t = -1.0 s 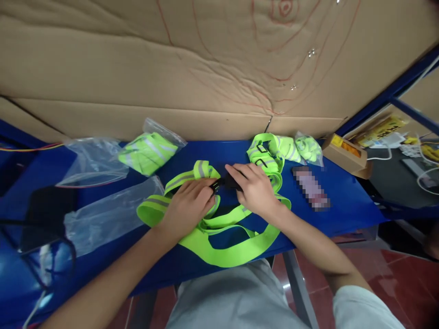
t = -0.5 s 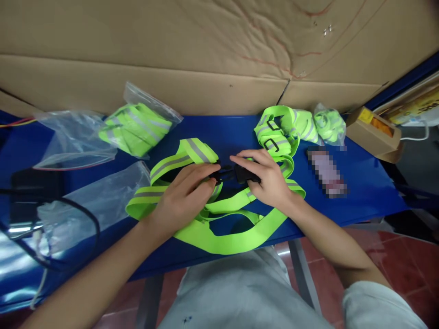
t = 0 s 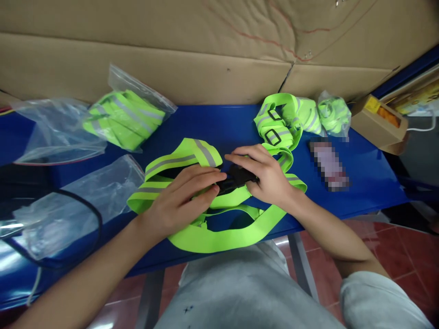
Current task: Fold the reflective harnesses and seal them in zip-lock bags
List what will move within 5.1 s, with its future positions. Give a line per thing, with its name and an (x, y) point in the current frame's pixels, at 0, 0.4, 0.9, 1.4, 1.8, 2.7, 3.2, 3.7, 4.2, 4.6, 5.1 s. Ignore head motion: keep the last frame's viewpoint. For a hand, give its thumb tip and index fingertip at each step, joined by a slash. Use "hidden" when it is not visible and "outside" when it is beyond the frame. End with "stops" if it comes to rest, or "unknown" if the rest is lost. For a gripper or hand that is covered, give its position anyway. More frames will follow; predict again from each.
neon green reflective harness: (219, 196) (224, 198) (219, 206) (216, 205) (211, 217) (217, 203) (210, 211) (209, 209) (202, 198) (208, 205) (207, 206)
left hand: (212, 191)/(222, 195) (228, 197)/(228, 185) (217, 238)/(222, 160) (232, 229)/(224, 165) (216, 211)/(213, 173) (202, 182)/(214, 180) (194, 182)/(207, 184) (209, 170)/(217, 163) (197, 157)/(200, 147) (213, 169)/(187, 144) (219, 171)/(221, 151)
right hand: (249, 177)/(223, 159) (249, 178)/(222, 153) (242, 177)/(249, 133) (241, 171)/(244, 134) (238, 173)/(232, 156) (252, 152)/(244, 149) (239, 169)/(220, 168) (242, 140)/(238, 171) (219, 164)/(225, 150) (216, 171)/(219, 169) (221, 168)/(231, 172)

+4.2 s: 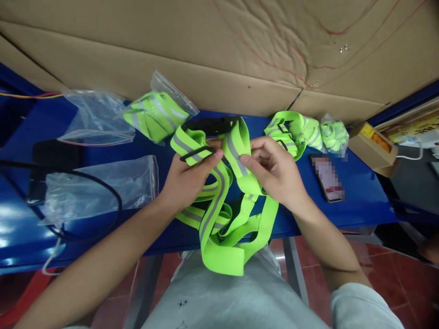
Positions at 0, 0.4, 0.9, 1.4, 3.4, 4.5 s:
neon green reflective harness: (221, 187) (223, 195) (223, 195) (224, 196) (213, 179) (217, 175)
left hand: (222, 152)/(224, 145) (231, 165)/(213, 142) (238, 166)/(239, 151) (239, 166)/(237, 153) (216, 161)/(211, 132) (233, 169)/(232, 154)
right hand: (241, 160)/(245, 150) (233, 167)/(235, 166) (240, 164)/(245, 170) (242, 167)/(237, 154) (206, 144)/(202, 157) (201, 148)/(207, 143)

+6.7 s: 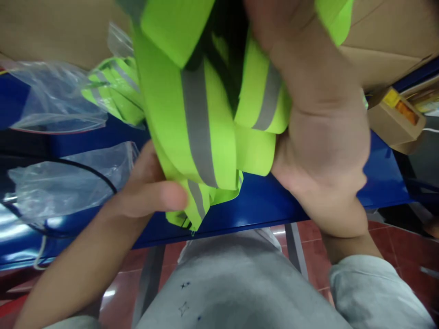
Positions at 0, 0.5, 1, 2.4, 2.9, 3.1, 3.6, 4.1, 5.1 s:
neon green reflective harness: hidden (189, 100) (204, 134) (214, 146) (214, 142) (197, 144) (204, 135) (202, 138) (205, 123)

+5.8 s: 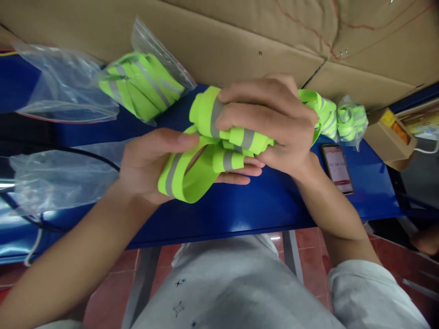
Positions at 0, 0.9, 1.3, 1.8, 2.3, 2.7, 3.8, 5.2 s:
neon green reflective harness: (216, 137) (234, 147) (225, 143) (216, 137) (231, 141) (250, 142) (269, 158) (250, 161)
clear zip-lock bag: (69, 178) (69, 178) (69, 178) (69, 178) (69, 178) (69, 178) (209, 151) (205, 160)
right hand: (230, 149)/(204, 134) (242, 150)/(239, 127) (239, 149)/(223, 141) (217, 167)/(208, 145) (228, 142)/(222, 128) (247, 139)/(240, 129) (260, 157)/(255, 144) (252, 158)/(247, 156)

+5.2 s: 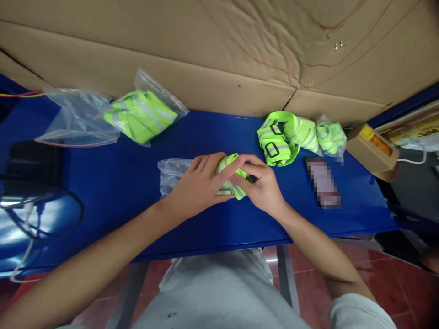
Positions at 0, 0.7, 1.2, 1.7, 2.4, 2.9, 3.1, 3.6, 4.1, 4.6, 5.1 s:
neon green reflective harness: (232, 176) (222, 176) (181, 176) (182, 210) (193, 198) (198, 198) (197, 195) (200, 200) (203, 203) (205, 205) (207, 210)
clear zip-lock bag: (185, 177) (188, 173) (183, 178) (186, 205) (191, 191) (196, 190) (194, 187) (197, 192) (200, 195) (202, 197) (204, 203)
left hand: (231, 190)/(242, 158) (226, 187)/(235, 152) (233, 187)/(253, 165) (227, 198)/(224, 153) (201, 151)/(205, 149) (206, 150)/(216, 161) (200, 145)/(212, 155) (203, 146)/(215, 159) (204, 150)/(218, 160) (206, 151)/(222, 162) (214, 158)/(227, 166)
right hand: (231, 174)/(227, 172) (232, 192)/(227, 174) (222, 182)/(229, 179) (214, 202)/(208, 199) (231, 177)/(230, 168) (233, 172)/(236, 166) (232, 171)/(240, 180) (233, 173)/(241, 180) (231, 176)/(237, 180) (232, 177)/(239, 180) (232, 180)/(238, 184)

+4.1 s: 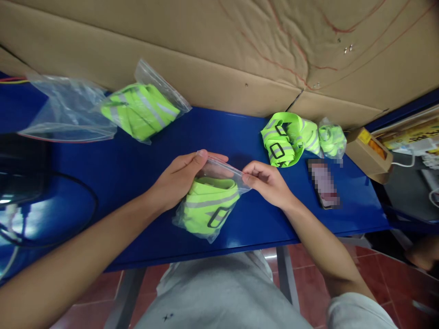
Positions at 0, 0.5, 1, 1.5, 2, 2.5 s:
neon green reflective harness: (210, 205) (212, 207) (214, 212) (215, 218) (217, 224) (217, 226)
clear zip-lock bag: (211, 197) (213, 199) (214, 206) (215, 212) (217, 218) (217, 220)
left hand: (212, 150)/(224, 160) (214, 152)/(228, 162) (222, 159)/(233, 167) (227, 164)/(236, 169) (233, 172)/(240, 173) (233, 173)/(242, 172)
right hand: (240, 177)/(244, 181) (240, 179)/(245, 182) (239, 182)/(245, 185) (238, 185)/(244, 188) (234, 190)/(240, 190) (232, 189)/(240, 192)

